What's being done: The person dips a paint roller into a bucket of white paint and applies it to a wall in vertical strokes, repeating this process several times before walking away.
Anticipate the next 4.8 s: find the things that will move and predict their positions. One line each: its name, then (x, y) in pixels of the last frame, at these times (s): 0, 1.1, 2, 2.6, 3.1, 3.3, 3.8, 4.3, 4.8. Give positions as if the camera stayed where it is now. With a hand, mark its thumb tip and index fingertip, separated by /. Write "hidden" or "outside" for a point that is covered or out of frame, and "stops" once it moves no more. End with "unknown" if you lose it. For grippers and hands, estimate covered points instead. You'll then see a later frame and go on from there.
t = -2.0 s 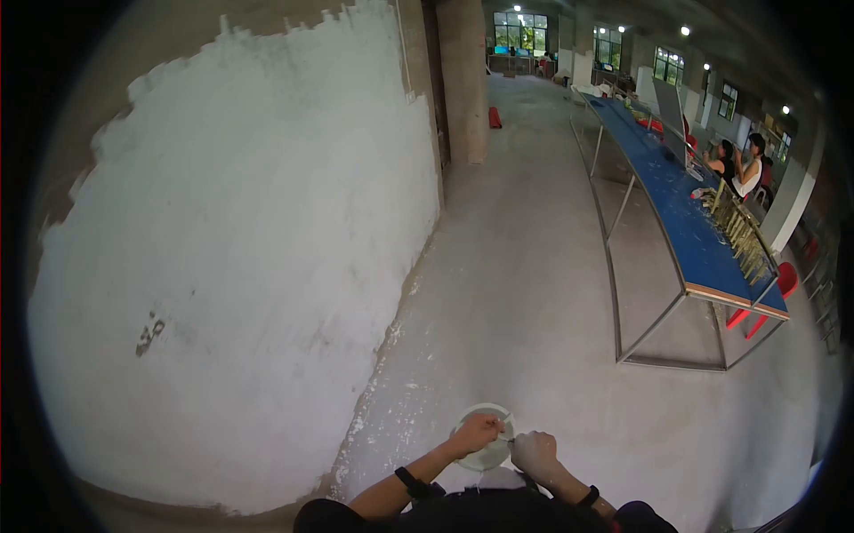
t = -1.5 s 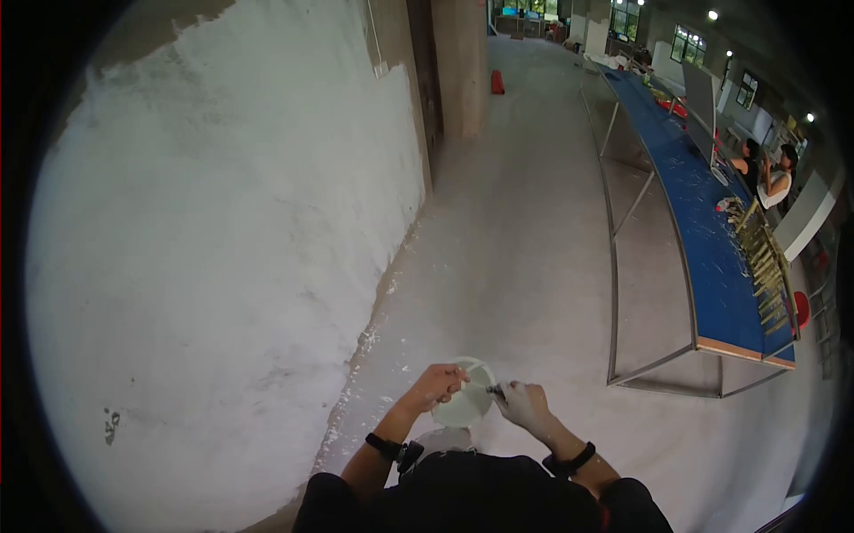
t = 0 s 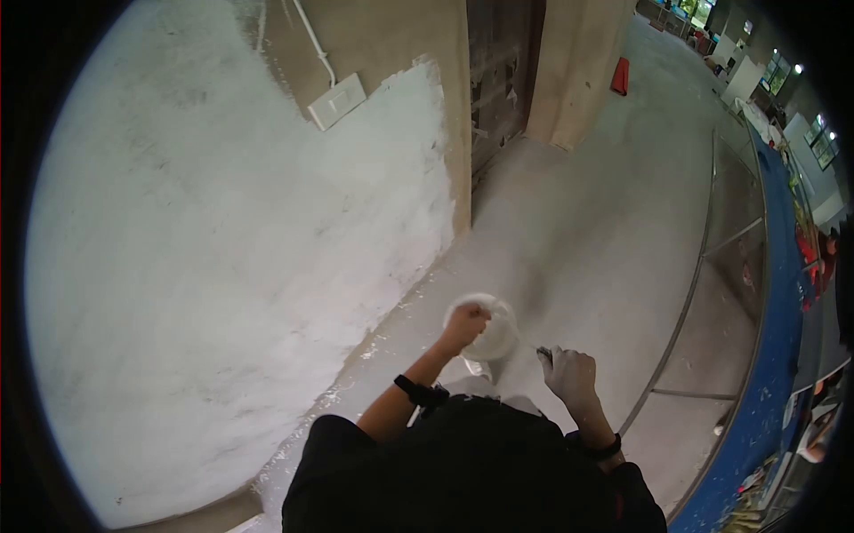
white paint bucket: (482, 329) (466, 219) (467, 192) (472, 195) (465, 203) (453, 213) (417, 249) (411, 257) (427, 237)
small paint roller: (520, 338) (472, 87) (463, 81) (464, 98) (435, 85) (428, 83) (429, 79) (435, 110) (458, 76)
left hand: (486, 314)/(488, 319) (444, 209)/(454, 219) (443, 179)/(453, 191) (448, 182)/(456, 195) (440, 192)/(450, 206) (432, 201)/(441, 214) (408, 232)/(417, 245) (400, 240)/(409, 253) (411, 222)/(419, 238)
right hand: (542, 358)/(556, 361) (496, 118)/(494, 120) (486, 108)/(485, 116) (484, 123)/(483, 130) (464, 115)/(469, 125) (450, 119)/(456, 128) (448, 113)/(454, 130) (455, 138)/(463, 152) (477, 105)/(481, 120)

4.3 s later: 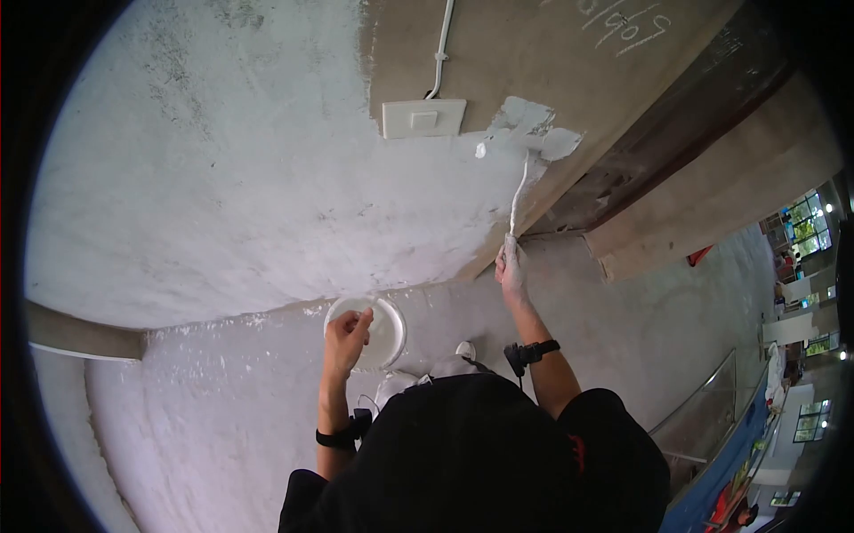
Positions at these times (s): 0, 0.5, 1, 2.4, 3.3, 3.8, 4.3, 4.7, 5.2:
white paint bucket: (368, 333) (396, 328) (421, 313) (446, 307) stops
small paint roller: (518, 191) (570, 176) (565, 188) (580, 172) (585, 170) (621, 129) (626, 126) (555, 212) (601, 170)
left hand: (369, 311)/(371, 324) (391, 304)/(390, 320) (417, 289)/(413, 307) (446, 286)/(437, 306) (449, 286)/(438, 304) (453, 288)/(442, 307) (452, 290)/(441, 309) (452, 289)/(442, 308) (453, 282)/(443, 302)
right hand: (511, 236)/(505, 256) (560, 221)/(550, 238) (558, 231)/(550, 244) (571, 217)/(562, 234) (579, 214)/(572, 243) (609, 177)/(597, 205) (614, 174)/(604, 200) (554, 250)/(549, 272) (591, 211)/(581, 230)

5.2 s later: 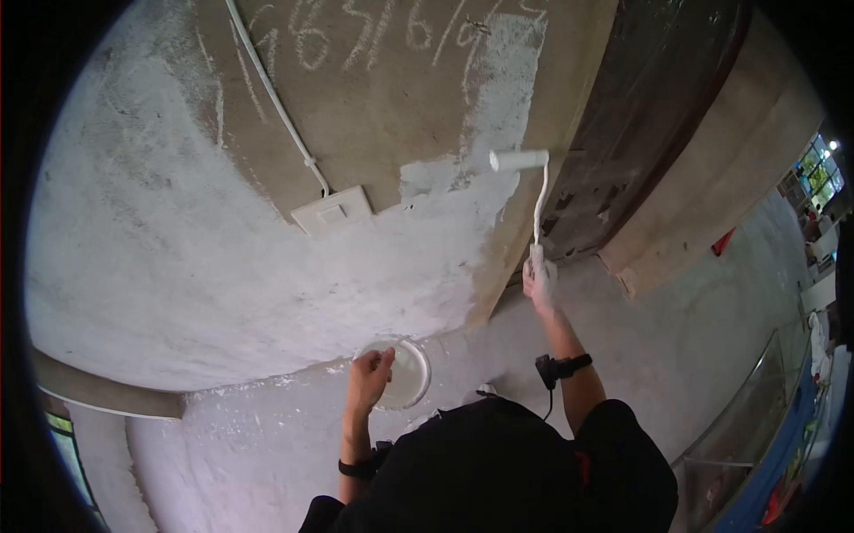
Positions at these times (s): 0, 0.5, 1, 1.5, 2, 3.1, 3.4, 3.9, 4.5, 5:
white paint bucket: (395, 374) (406, 366) (410, 367) (412, 367) (417, 364) (416, 351) (421, 347) (438, 350) (432, 335) (418, 339)
small paint roller: (540, 200) (572, 109) (526, 254) (565, 153) (564, 155) (456, 345) (448, 340) (463, 364) (456, 348) (432, 355)
left hand: (391, 350)/(390, 367) (402, 344)/(399, 360) (409, 345)/(405, 360) (411, 344)/(408, 359) (415, 342)/(411, 358) (409, 330)/(415, 339) (417, 328)/(422, 339) (432, 322)/(436, 331) (418, 314)/(423, 322) (411, 318)/(419, 325)
right hand: (537, 249)/(531, 272) (570, 170)/(558, 199) (530, 293)/(530, 315) (564, 206)/(554, 237) (564, 210)/(555, 240) (503, 358)/(514, 358) (479, 349)/(477, 339) (487, 360)/(494, 366) (474, 348)/(477, 346) (459, 355)/(449, 347)

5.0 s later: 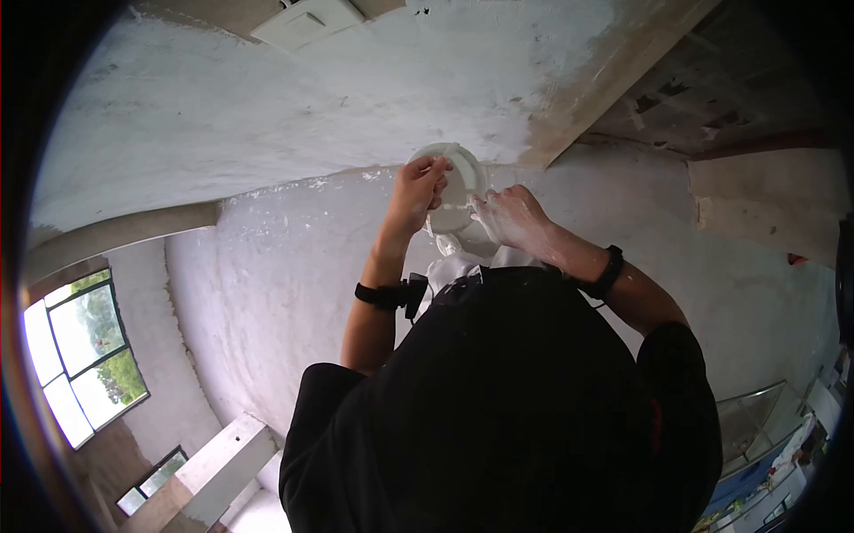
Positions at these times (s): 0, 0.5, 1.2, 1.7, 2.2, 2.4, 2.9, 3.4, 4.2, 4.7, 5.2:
white paint bucket: (446, 187) (454, 193) (462, 206) (456, 199) (456, 199) (453, 197) (445, 197) (443, 205) (411, 209) (393, 208) (387, 196)
small paint roller: (460, 207) (477, 208) (486, 220) (474, 214) (464, 206) (465, 203) (462, 206) (470, 210) (421, 221) (417, 220) (394, 214)
left hand: (443, 159)/(451, 169) (425, 169)/(424, 178) (418, 183)/(424, 187) (434, 200)/(431, 195) (421, 197)/(421, 189) (419, 194)/(419, 190) (413, 197)/(412, 192) (407, 206)/(408, 201) (370, 215)/(370, 211) (356, 218)/(354, 215) (360, 210)/(357, 205)
right hand: (492, 218)/(485, 203) (505, 223)/(506, 226) (514, 233)/(513, 234) (511, 224)/(512, 224) (487, 215)/(497, 212) (492, 211)/(494, 210) (491, 212)/(497, 205) (497, 213)/(502, 203) (460, 227)/(469, 216) (447, 222)/(461, 216) (458, 233)/(463, 216)

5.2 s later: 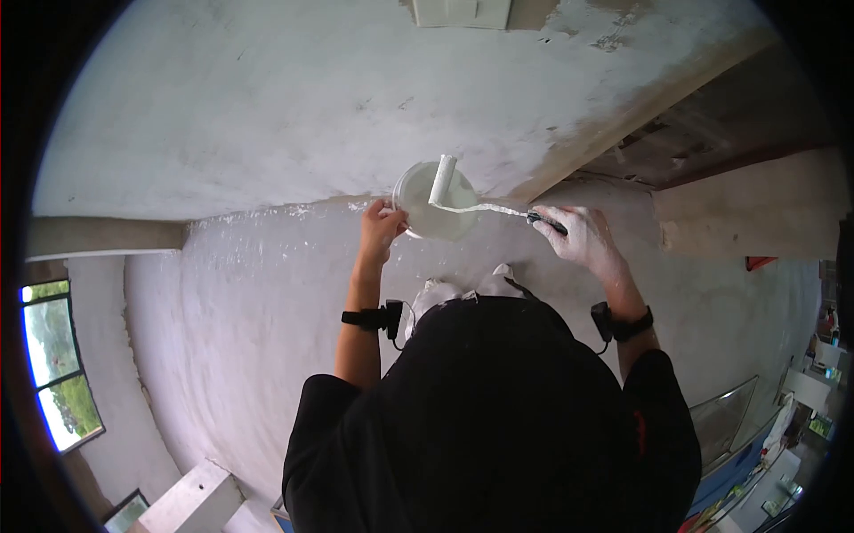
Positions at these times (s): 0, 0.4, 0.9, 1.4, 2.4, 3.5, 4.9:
white paint bucket: (436, 201) (447, 206) (451, 211) (442, 209) (435, 212) (444, 202) (443, 213)
small paint roller: (472, 208) (558, 126) (564, 75) (564, 72) hidden hidden outside
right hand: (541, 225)/(541, 212) (583, 191)/(590, 185) (566, 135)/(555, 137) (564, 134)/(552, 147) unknown

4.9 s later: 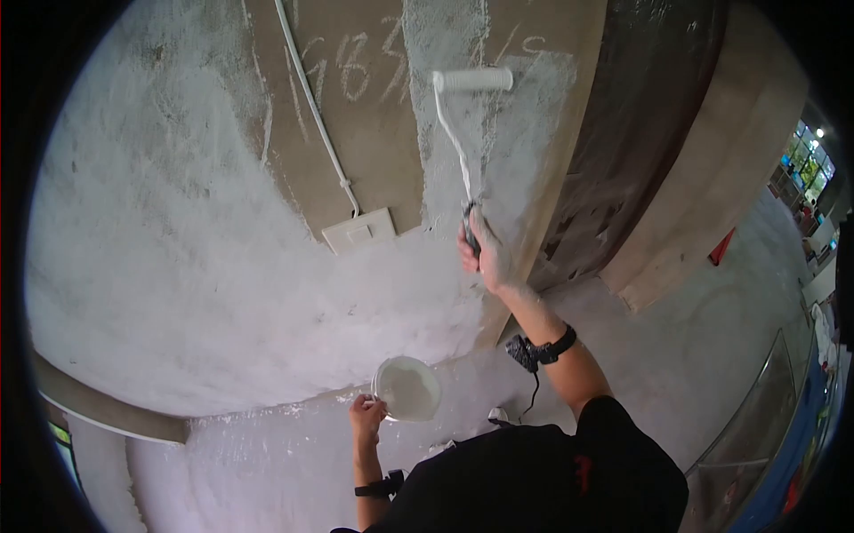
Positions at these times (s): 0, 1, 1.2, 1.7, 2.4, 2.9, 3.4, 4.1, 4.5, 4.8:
small paint roller: (455, 141) outside (473, 77) (470, 264) (492, 145) outside outside (497, 262) (495, 270) (523, 167)
left hand: (382, 403)/(377, 401) (378, 396)/(373, 390) (379, 397)/(375, 395) (378, 398)/(374, 394) (383, 396)/(379, 392) (380, 392)/(375, 389) (379, 385)/(373, 381) (384, 384)/(380, 381) (382, 390)/(379, 388) (382, 391)/(378, 386)
right hand: (476, 211)/(465, 238) (495, 39)/(477, 79) (497, 148)/(483, 183) (490, 308)/(484, 330) (510, 210)/(495, 236) outside/(508, 4) outside/(520, 15) (518, 301)/(514, 326) (511, 310)/(505, 332) (545, 223)/(533, 252)

